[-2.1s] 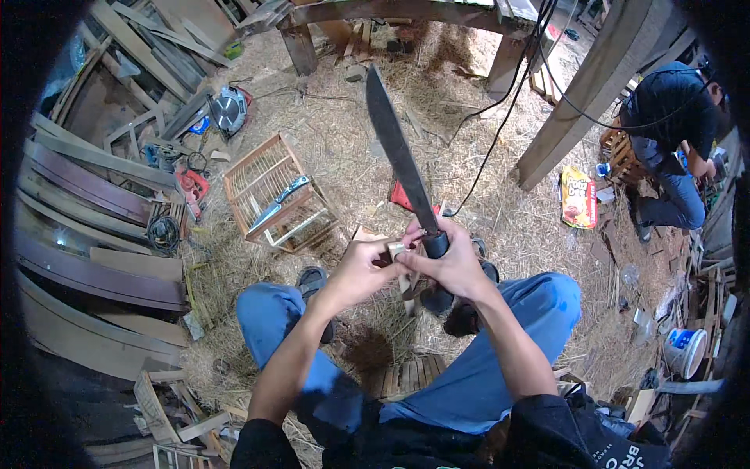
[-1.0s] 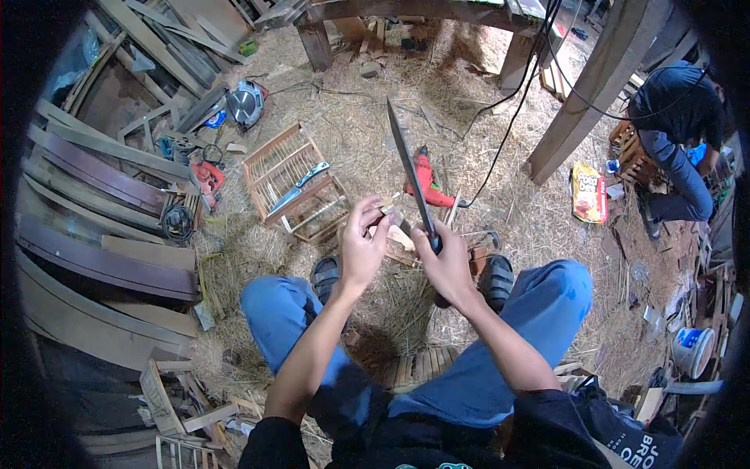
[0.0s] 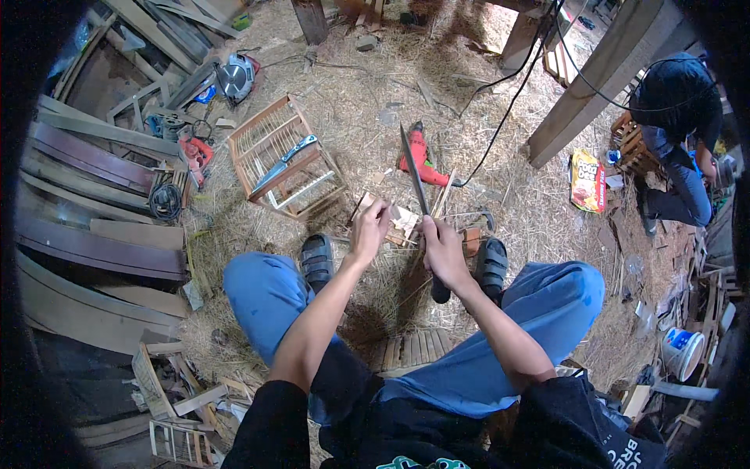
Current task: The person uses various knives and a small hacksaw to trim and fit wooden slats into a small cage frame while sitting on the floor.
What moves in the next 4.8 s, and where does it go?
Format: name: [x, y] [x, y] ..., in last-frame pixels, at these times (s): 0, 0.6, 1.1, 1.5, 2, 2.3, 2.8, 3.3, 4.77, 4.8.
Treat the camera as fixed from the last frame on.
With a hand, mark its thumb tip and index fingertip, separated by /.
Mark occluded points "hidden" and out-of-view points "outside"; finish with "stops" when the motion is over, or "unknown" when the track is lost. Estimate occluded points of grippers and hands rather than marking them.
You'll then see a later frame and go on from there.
machete with black handle: [423, 204] [402, 217] [398, 220] [396, 225] [398, 223] [400, 222] [400, 226] [398, 218] stops
right hand: [426, 218]/[420, 232] [407, 237]/[414, 245] [405, 243]/[412, 251] [402, 249]/[409, 256] [404, 246]/[412, 249] [405, 245]/[413, 247] [407, 245]/[415, 247] [405, 241]/[412, 244] stops

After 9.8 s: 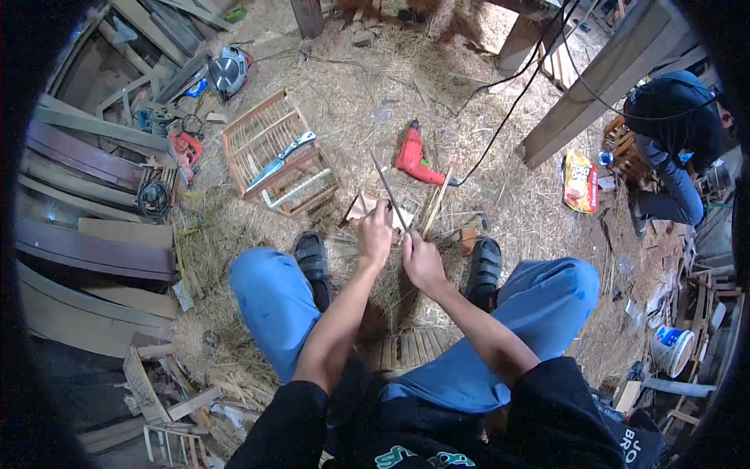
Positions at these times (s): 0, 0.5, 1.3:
left hand: [382, 217]/[383, 207] [378, 218]/[378, 211] [372, 207]/[370, 192]

